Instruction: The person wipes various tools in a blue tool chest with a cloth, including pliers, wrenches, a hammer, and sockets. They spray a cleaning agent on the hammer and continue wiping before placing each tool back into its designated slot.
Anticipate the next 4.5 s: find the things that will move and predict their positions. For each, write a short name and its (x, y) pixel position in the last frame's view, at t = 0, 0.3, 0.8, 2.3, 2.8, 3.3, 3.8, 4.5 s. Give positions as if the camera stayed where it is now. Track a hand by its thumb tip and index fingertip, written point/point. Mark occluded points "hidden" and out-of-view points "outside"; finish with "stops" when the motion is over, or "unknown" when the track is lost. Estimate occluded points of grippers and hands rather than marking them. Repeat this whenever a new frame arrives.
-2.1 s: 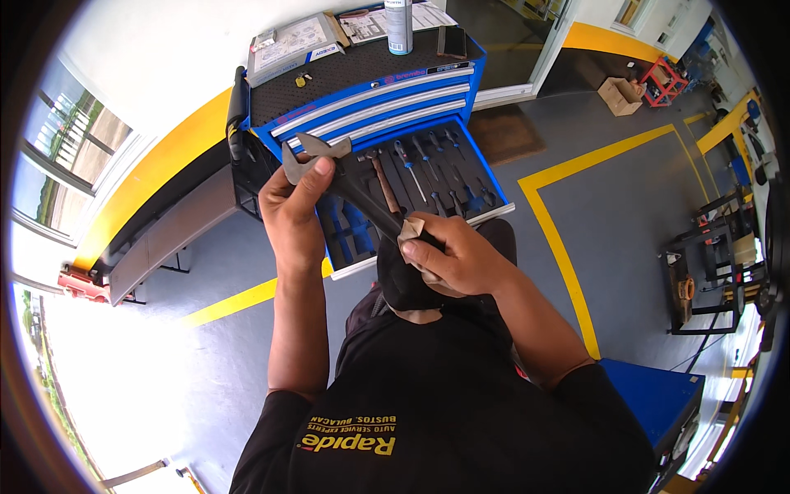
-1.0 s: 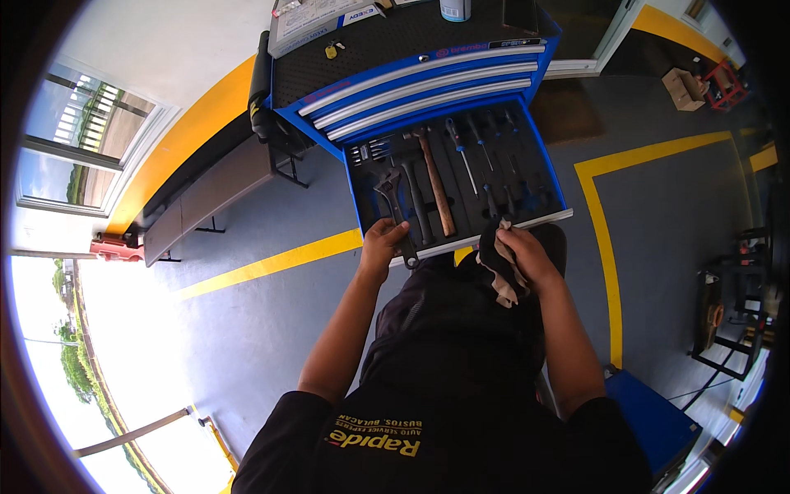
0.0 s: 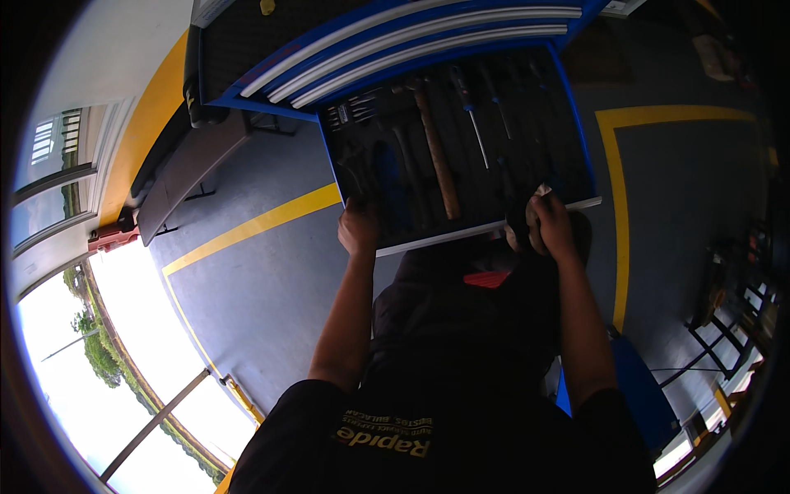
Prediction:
black and beige cloth: (526, 224) (527, 221) (527, 217) (534, 216) (534, 212) (532, 217) (495, 188) (408, 184)
left hand: (368, 203)/(359, 199) (373, 206)/(356, 201) (377, 214)/(357, 197) (374, 219)/(367, 179) (358, 183)/(340, 161) (354, 160)/(331, 160) (374, 192)/(350, 188) (378, 199)/(351, 194)
right hand: (536, 198)/(534, 196) (536, 194)/(534, 195) (534, 191)/(533, 195) (528, 187)/(524, 195) (529, 186)/(526, 192) (526, 190)/(524, 195) (498, 157)/(496, 161) (405, 207)/(403, 201)

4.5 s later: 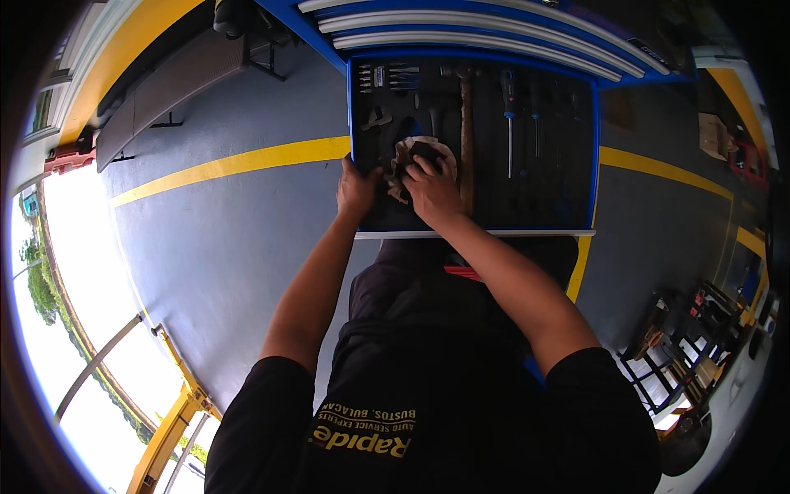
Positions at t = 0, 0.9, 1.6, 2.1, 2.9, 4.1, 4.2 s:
black and beige cloth: (420, 163) (433, 218) (525, 229) (520, 209) (499, 182) (668, 434) (669, 435)
black rubber mallet: (436, 123) (436, 123) hidden hidden (508, 200) (612, 390) (614, 393)
left hand: (381, 170)/(349, 156) (378, 166)/(344, 152) (448, 169)/(436, 156) (451, 161)/(431, 146) (515, 234)/(504, 200) (493, 386)/(543, 391) (491, 387)/(540, 394)
right hand: (412, 186)/(409, 178) (411, 221)/(421, 213) (539, 216)/(528, 204) (532, 187)/(516, 182) (529, 163)/(514, 163) (677, 434)/(686, 431) (679, 438)/(687, 433)

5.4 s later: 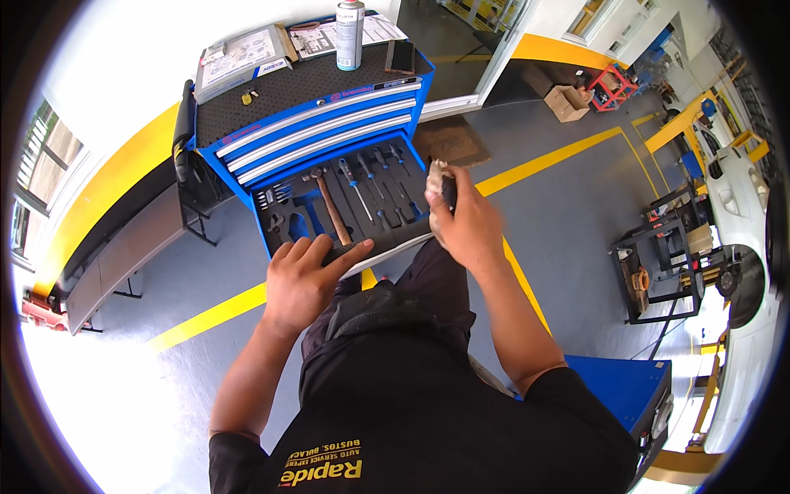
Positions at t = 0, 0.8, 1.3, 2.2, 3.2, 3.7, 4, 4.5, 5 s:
black and beige cloth: (441, 186) (418, 203) (442, 188) (422, 234) (420, 231) (407, 232) (371, 205) (369, 261) (370, 242)
black rubber mallet: (393, 238) (365, 248) (390, 240) (374, 272) (419, 215) (413, 223) (382, 208) (348, 231) (351, 230)
left hand: (330, 264)/(367, 241) (308, 281)/(338, 254) (325, 275)/(354, 250) (314, 294)/(342, 278) (382, 285)/(385, 243) (394, 289)/(388, 252) (364, 277)/(352, 237) (359, 233)/(338, 196) (351, 205)/(325, 221)
right hand: (430, 196)/(448, 171) (398, 226)/(416, 183) (467, 154)/(428, 179) (421, 202)/(405, 225) (446, 172)/(433, 168) (414, 171)/(404, 162) (365, 197)/(367, 184) (357, 264)/(345, 242) (366, 276)/(359, 205)

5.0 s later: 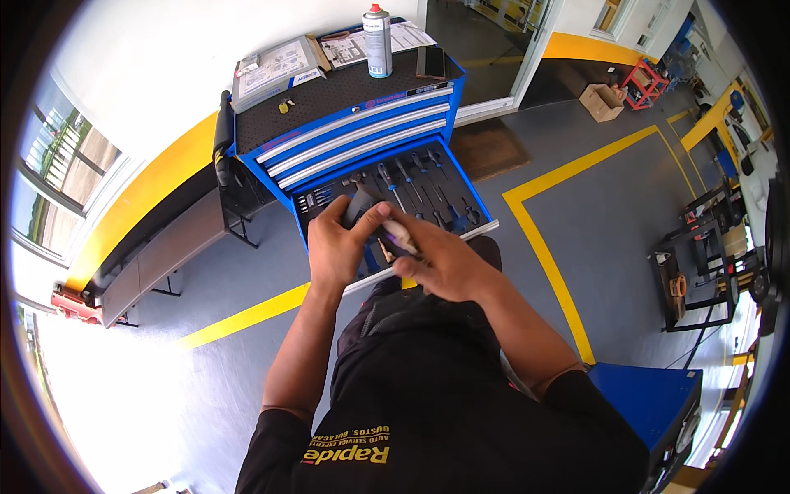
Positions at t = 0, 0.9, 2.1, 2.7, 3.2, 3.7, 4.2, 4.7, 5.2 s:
black and beige cloth: (402, 241) (394, 277) (403, 261) (429, 255) (431, 257) (429, 258) (432, 253) (431, 244) (397, 216)
black rubber mallet: (385, 230) (337, 237) (355, 221) (359, 225) stops
wooden-handled ball-peen hammer: (373, 214) (373, 214) (373, 214) (373, 214) (373, 214) (373, 214) (373, 215) (358, 192) (375, 195)
left hand: (384, 207)/(361, 222) (301, 196)/(290, 210) (363, 235)/(370, 246) (370, 243)/(362, 251) (367, 249)/(344, 249) (366, 248)/(348, 245) (397, 250)/(379, 254) (360, 194)/(363, 200) (395, 257)/(388, 253)
right hand: (396, 272)/(392, 206) (395, 297)/(394, 263) (389, 260)/(400, 250) (420, 257)/(432, 239) (420, 257)/(433, 245) (420, 258)/(432, 247) (427, 245)/(432, 237) (441, 224)/(429, 232) (414, 203)/(400, 218)

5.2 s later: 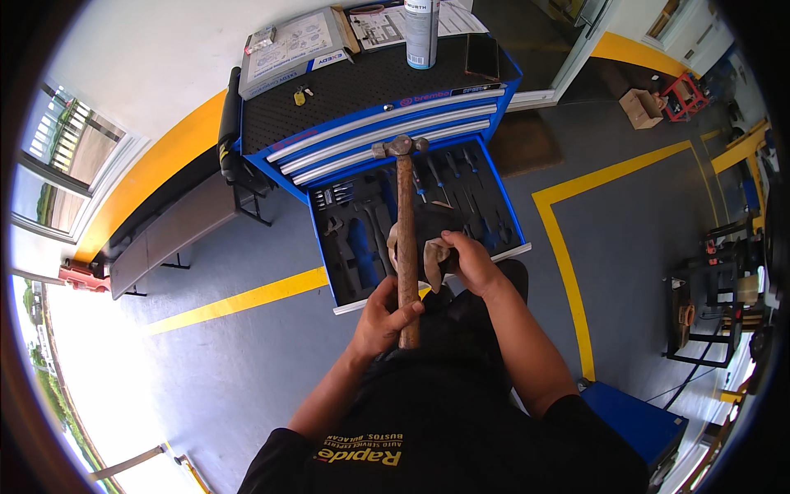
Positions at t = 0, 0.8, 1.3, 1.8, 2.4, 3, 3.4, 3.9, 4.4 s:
black and beige cloth: (427, 245) (383, 241) (353, 307) (399, 338) (401, 283) (407, 300) (407, 298) (406, 296) (402, 275)
wooden-handled ball-peen hammer: (406, 237) (387, 259) (340, 302) (368, 276) (393, 266) (391, 265) stops
spray can with red nozzle: (421, 30) (421, 30) (421, 30) (431, 18) (472, 274) (457, 313) (447, 302) (460, 300) (448, 304)
left hand: (421, 304)/(413, 289) (369, 239)/(398, 220) (343, 293)/(355, 290) (401, 338)/(399, 308) (402, 271)/(402, 270) (376, 267)/(407, 269) (375, 266)/(408, 267) (373, 264)/(406, 262) (368, 242)/(392, 247)
right hand: (447, 232)/(430, 246) (376, 264)/(381, 238) (416, 70)/(460, 34) outside (478, 216)/(477, 197) (423, 312)/(415, 276) (411, 296)/(405, 262) (424, 297)/(416, 249) (424, 311)/(408, 280)

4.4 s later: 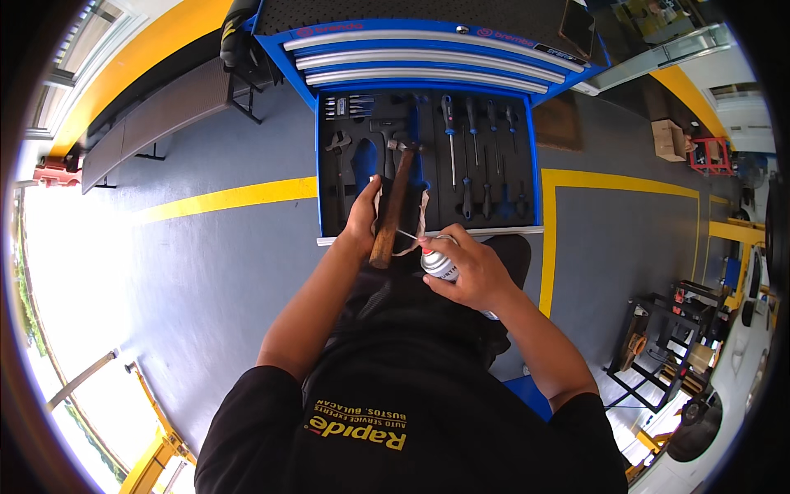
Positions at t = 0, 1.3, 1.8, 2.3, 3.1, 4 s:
black and beige cloth: (407, 222) (410, 214) (404, 239) (410, 224) (413, 169) (398, 179)
wooden-handled ball-peen hammer: (395, 201) (398, 198) (401, 192) (406, 184) (400, 194) (374, 206)
spray can with red nozzle: (457, 274) (455, 284) (457, 298) (465, 299) (461, 197) outside
left hand: (377, 174)/(404, 187) (385, 178)/(413, 186) (382, 191)/(414, 196) (389, 181)/(420, 186) (394, 147)/(415, 153) (386, 148)/(398, 162)
right hand: (431, 278)/(425, 239) (423, 283)/(415, 243) (429, 302)/(421, 263) (428, 298)/(423, 260) (428, 198)/(427, 158) outside

